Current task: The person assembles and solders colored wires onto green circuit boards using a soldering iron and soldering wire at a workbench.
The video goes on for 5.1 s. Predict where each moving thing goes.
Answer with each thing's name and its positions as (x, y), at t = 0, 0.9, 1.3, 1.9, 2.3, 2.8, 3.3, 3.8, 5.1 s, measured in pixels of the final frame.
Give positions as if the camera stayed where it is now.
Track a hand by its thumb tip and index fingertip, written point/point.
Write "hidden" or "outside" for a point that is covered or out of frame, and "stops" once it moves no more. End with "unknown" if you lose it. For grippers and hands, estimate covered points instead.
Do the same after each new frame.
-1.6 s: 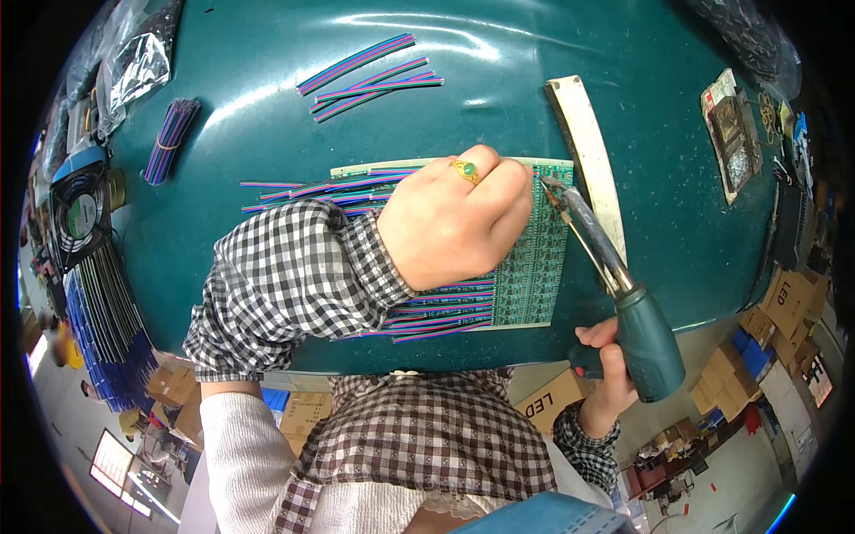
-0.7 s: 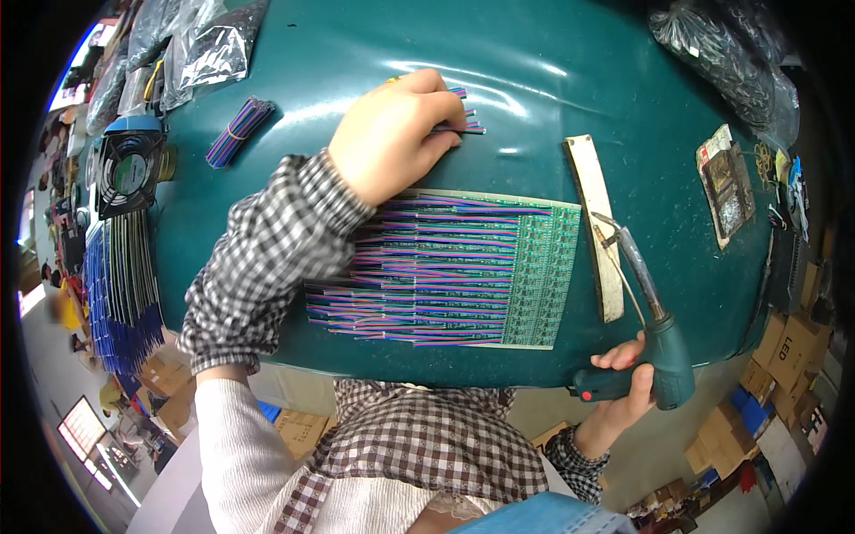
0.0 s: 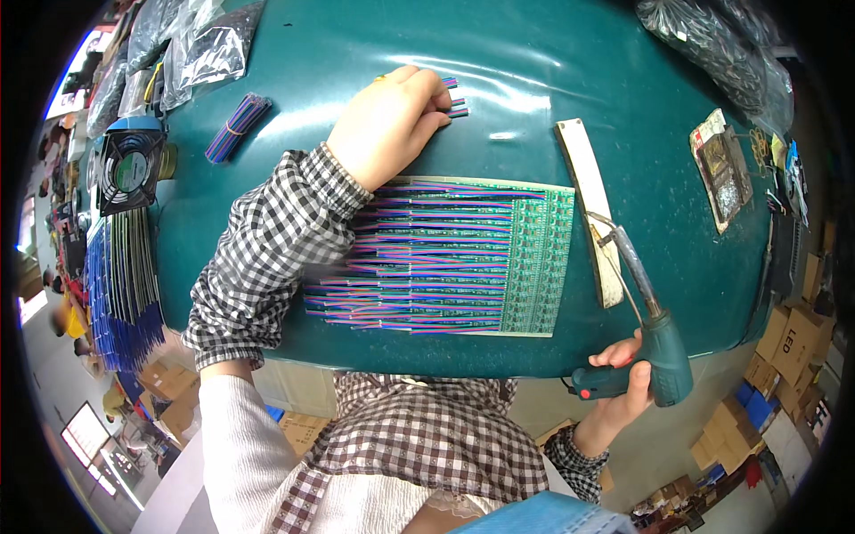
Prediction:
teal soldering gun: (657, 324) (659, 324) (651, 325) (633, 327) (630, 323) (638, 327) (630, 327) stops
left hand: (440, 114)/(435, 107) (508, 242)/(530, 214) (514, 240)/(539, 216) stops
right hand: (644, 365)/(640, 326) (644, 365)/(641, 323) (635, 367)/(633, 326) (609, 365)/(608, 344) (603, 360)/(605, 343) (610, 362)/(611, 340) (596, 367)/(618, 339) (606, 362)/(603, 350) (605, 363)/(604, 350)

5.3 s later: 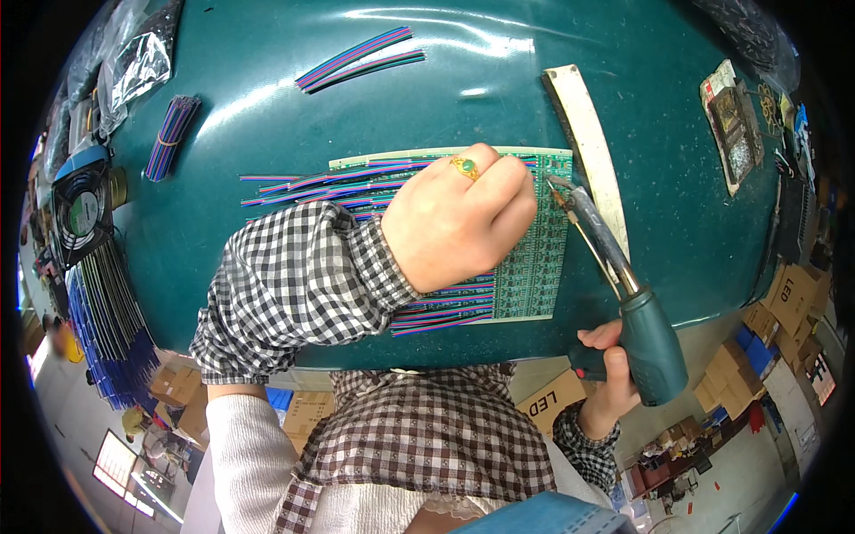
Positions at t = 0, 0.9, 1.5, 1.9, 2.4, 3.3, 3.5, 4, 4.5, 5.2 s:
teal soldering gun: (639, 302) (635, 298) (640, 304) (666, 300) (669, 296) (666, 299) (669, 296) (662, 306) (644, 311) (630, 296)
short multicolored ribbon wire: (366, 64) (366, 64) (366, 64) (366, 64) (377, 74) (368, 76) (508, 180) hidden hidden hidden
left hand: (495, 211)/(523, 178) (492, 211)/(522, 178) (495, 210)/(524, 177) (486, 217)/(519, 187) (390, 80)/(385, 70) (381, 73)/(376, 66) (458, 178)/(500, 155) (490, 219)/(520, 185) (490, 225)/(520, 193) (490, 226)/(522, 192)
right hand: (612, 346)/(608, 324) (611, 345)/(612, 316) (615, 350)/(615, 318) (647, 352)/(642, 305) (650, 344)/(648, 294) (647, 344)/(647, 296) (651, 344)/(649, 295) (645, 353)/(642, 303) (618, 358)/(626, 307) (605, 343)/(603, 322)

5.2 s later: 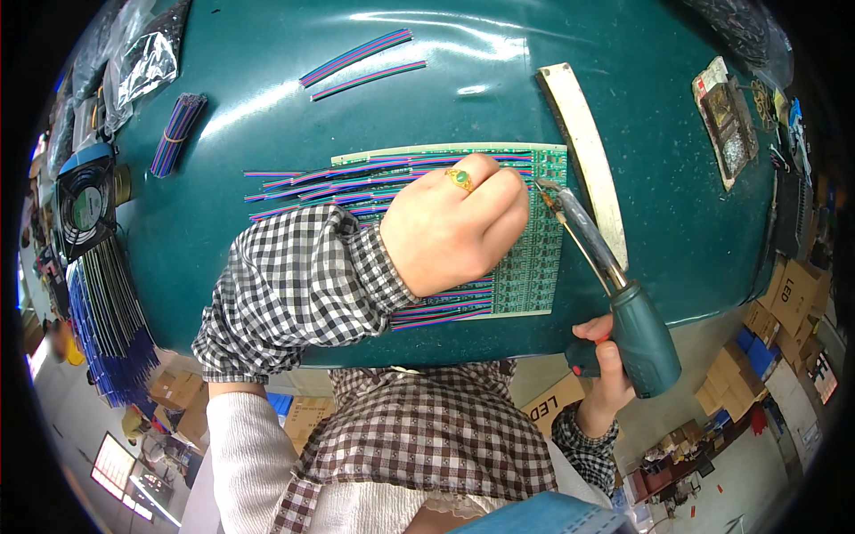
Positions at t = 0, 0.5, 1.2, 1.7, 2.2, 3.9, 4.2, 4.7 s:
teal soldering gun: (628, 294) (634, 300) (628, 297) (635, 302) (629, 299) (627, 300) (635, 303) (662, 297)
left hand: (488, 225)/(520, 190) (490, 224)/(519, 189) (489, 223)/(518, 188) (488, 222)/(517, 190) (490, 221)/(519, 189) (491, 221)/(520, 186) (491, 220)/(519, 187) (468, 211)/(503, 179)
right hand: (604, 341)/(602, 321) (613, 345)/(614, 311) (604, 343)/(600, 327) (613, 346)/(614, 311) (606, 344)/(602, 326) (603, 345)/(598, 332) (610, 349)/(621, 306) (646, 341)/(645, 295)

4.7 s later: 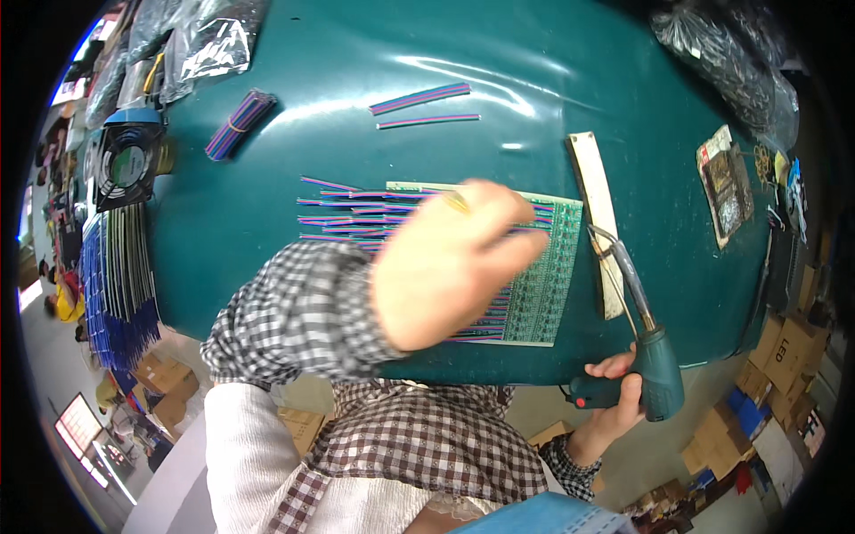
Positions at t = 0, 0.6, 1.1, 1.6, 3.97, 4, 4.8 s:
teal soldering gun: (652, 339) (653, 343) (642, 347) (624, 350) stops
short multicolored ribbon wire: (429, 120) (492, 160) hidden hidden hidden hidden hidden
left hand: (495, 246)/(528, 223) (474, 165)/(482, 157) (506, 268)/(537, 240) (510, 266)/(536, 239) unknown
right hand: (634, 377)/(636, 338) (635, 379)/(636, 341) (625, 387)/(623, 349) (601, 389)/(607, 353) (595, 388)/(597, 364) (595, 387)/(597, 363) (596, 388)/(604, 358)

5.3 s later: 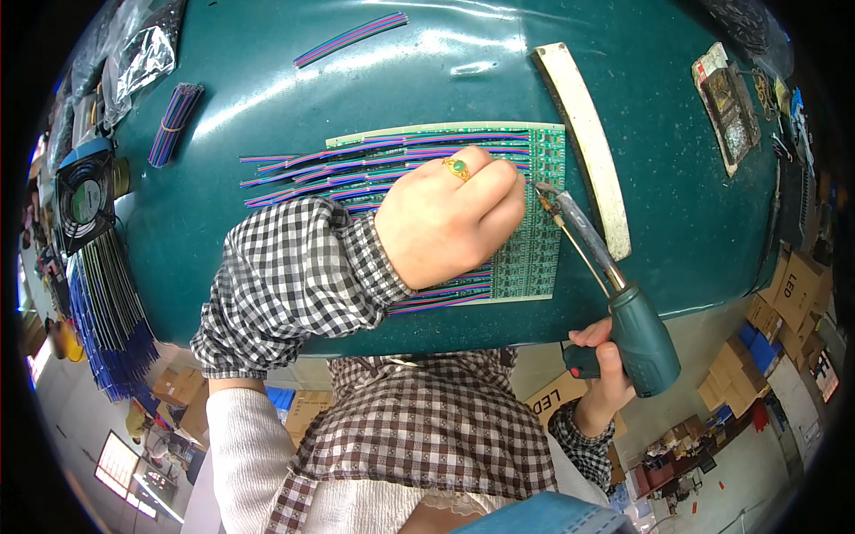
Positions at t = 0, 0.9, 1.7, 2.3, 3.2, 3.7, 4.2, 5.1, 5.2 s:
teal soldering gun: (625, 296) (676, 283) (677, 281) (670, 294) (634, 307) (623, 298) (631, 302) stops
short multicolored ribbon wire: (350, 39) (350, 39) (361, 41) (454, 114) hidden hidden hidden hidden hidden
left hand: (487, 212)/(511, 182) (423, 151)/(458, 128) (364, 50)/(353, 45) (440, 135)/(465, 116) (487, 232)/(518, 196) (494, 226)/(519, 196) (491, 225)/(519, 196) unknown
right hand: (602, 345)/(606, 312) (662, 330)/(651, 285) (664, 326)/(657, 281) (656, 340)/(648, 294) (608, 353)/(610, 314) (600, 344)/(599, 320) (607, 348)/(613, 311) stops

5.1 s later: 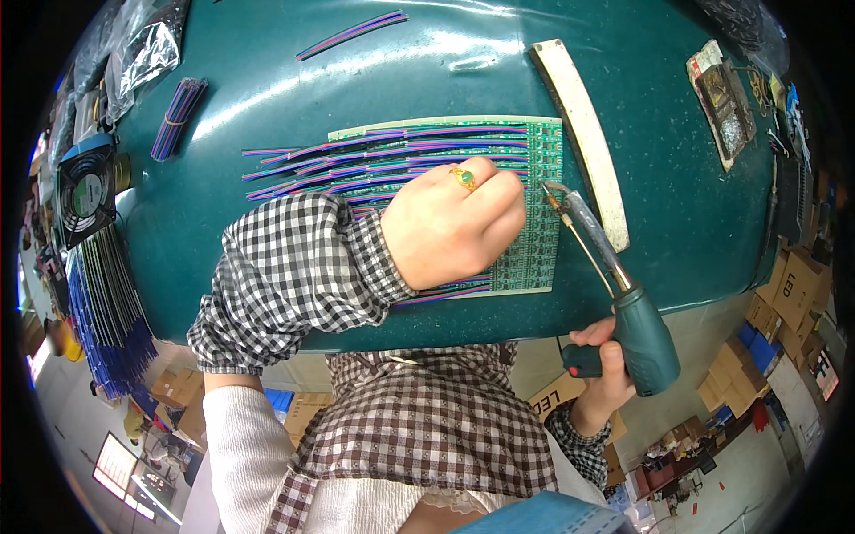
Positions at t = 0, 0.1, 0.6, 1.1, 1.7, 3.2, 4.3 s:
teal soldering gun: (631, 299) (628, 298) (623, 299) (631, 302) (623, 301) (780, 338) (697, 296)
short multicolored ribbon wire: (350, 33) (350, 33) (350, 33) (350, 33) (350, 33) (350, 33) (375, 40)
right hand: (604, 345)/(616, 304) (602, 346)/(614, 304) (600, 344)/(612, 302) (605, 348)/(616, 305) (603, 347)/(612, 304) (764, 384)/(757, 338) (690, 345)/(670, 294)

